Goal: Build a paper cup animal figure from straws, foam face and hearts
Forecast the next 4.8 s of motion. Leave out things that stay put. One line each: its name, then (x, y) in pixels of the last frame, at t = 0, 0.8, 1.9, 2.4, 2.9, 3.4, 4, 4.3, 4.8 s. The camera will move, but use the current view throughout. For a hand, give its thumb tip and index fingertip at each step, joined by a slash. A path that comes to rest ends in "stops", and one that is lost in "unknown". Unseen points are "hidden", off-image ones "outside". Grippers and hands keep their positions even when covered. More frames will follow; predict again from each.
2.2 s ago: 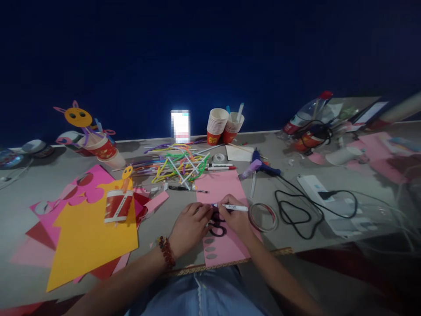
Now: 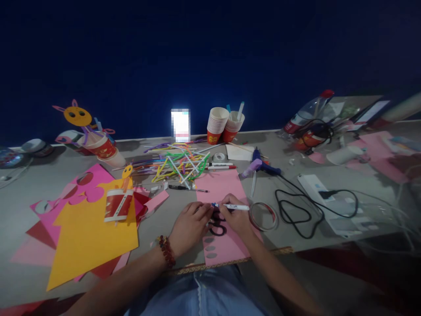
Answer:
white marker with blue tip: (234, 206) (234, 207) (235, 207) (236, 206) (236, 206) (238, 207) (240, 207) (234, 204) (222, 203)
left hand: (211, 226)/(214, 209) (210, 225)/(214, 209) (210, 226)/(215, 209) (210, 225)/(214, 209) (210, 225)/(215, 209) (211, 225)/(215, 209) (197, 223)/(202, 212) (199, 224)/(203, 212) (200, 225)/(202, 213)
right hand: (221, 203)/(224, 209) (221, 203)/(224, 210) (222, 202)/(224, 209) (223, 202)/(225, 208) (222, 202)/(224, 208) (223, 202)/(225, 208) (225, 202)/(225, 206) (219, 202)/(221, 204) (210, 203)/(211, 206)

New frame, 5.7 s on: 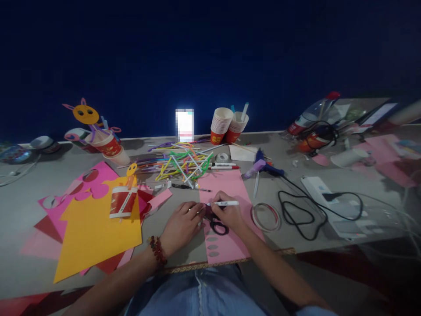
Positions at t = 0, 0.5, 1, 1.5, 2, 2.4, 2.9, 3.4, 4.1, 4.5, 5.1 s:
small white marker cap: (189, 210) (189, 210) (189, 210) (197, 213) stops

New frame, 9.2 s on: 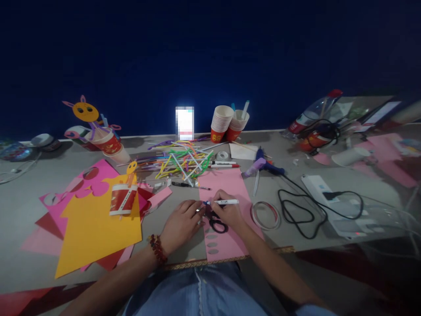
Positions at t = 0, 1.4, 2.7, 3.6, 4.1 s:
white marker with blue tip: (224, 202) (244, 194) (240, 203) stops
small white marker cap: (197, 210) (196, 210) (186, 212) stops
left hand: (202, 222)/(206, 209) (201, 220)/(206, 210) (217, 229)/(221, 213) stops
right hand: (214, 201)/(216, 205) (229, 190)/(231, 193) (227, 199)/(229, 206) stops

